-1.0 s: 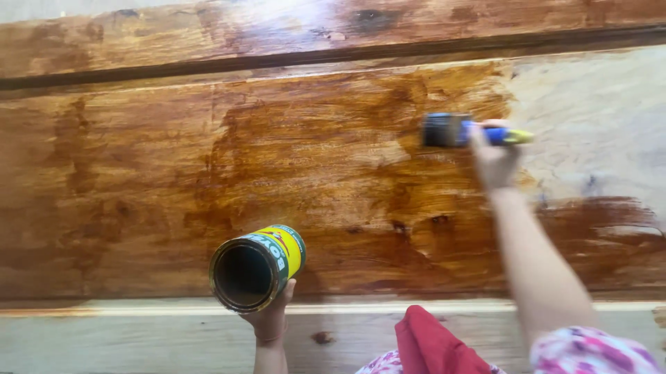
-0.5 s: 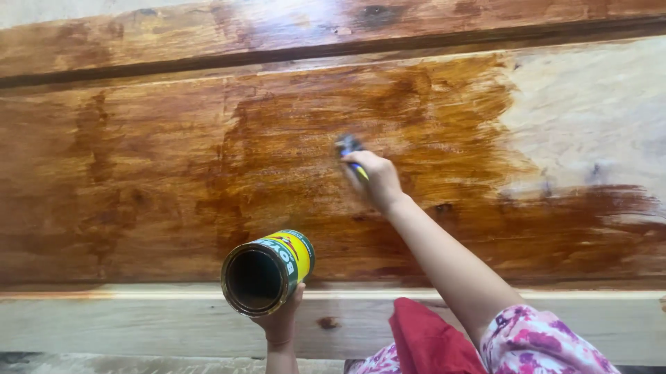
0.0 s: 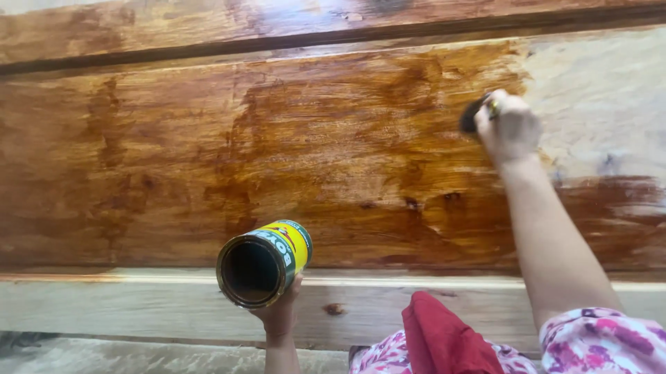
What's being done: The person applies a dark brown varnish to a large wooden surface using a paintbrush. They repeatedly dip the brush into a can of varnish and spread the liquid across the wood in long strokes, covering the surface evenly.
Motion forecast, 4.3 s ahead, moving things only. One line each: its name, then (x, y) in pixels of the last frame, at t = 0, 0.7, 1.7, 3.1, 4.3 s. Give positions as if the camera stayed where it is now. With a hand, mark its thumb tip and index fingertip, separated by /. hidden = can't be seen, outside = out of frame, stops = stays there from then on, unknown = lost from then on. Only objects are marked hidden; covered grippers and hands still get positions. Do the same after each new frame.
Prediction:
yellow-labeled varnish can: (263, 263) (261, 261) (254, 264) (356, 285) (443, 275)
paintbrush with blue and yellow handle: (483, 110) (398, 173) (421, 219) outside (613, 230)
left hand: (298, 277)/(240, 265) (293, 277)/(237, 259) (285, 285)/(233, 264) (385, 305)/(333, 283) (469, 304)/(417, 272)
right hand: (488, 111)/(492, 106) (398, 179)/(399, 172) (421, 230)/(424, 222) outside (604, 238)/(608, 229)

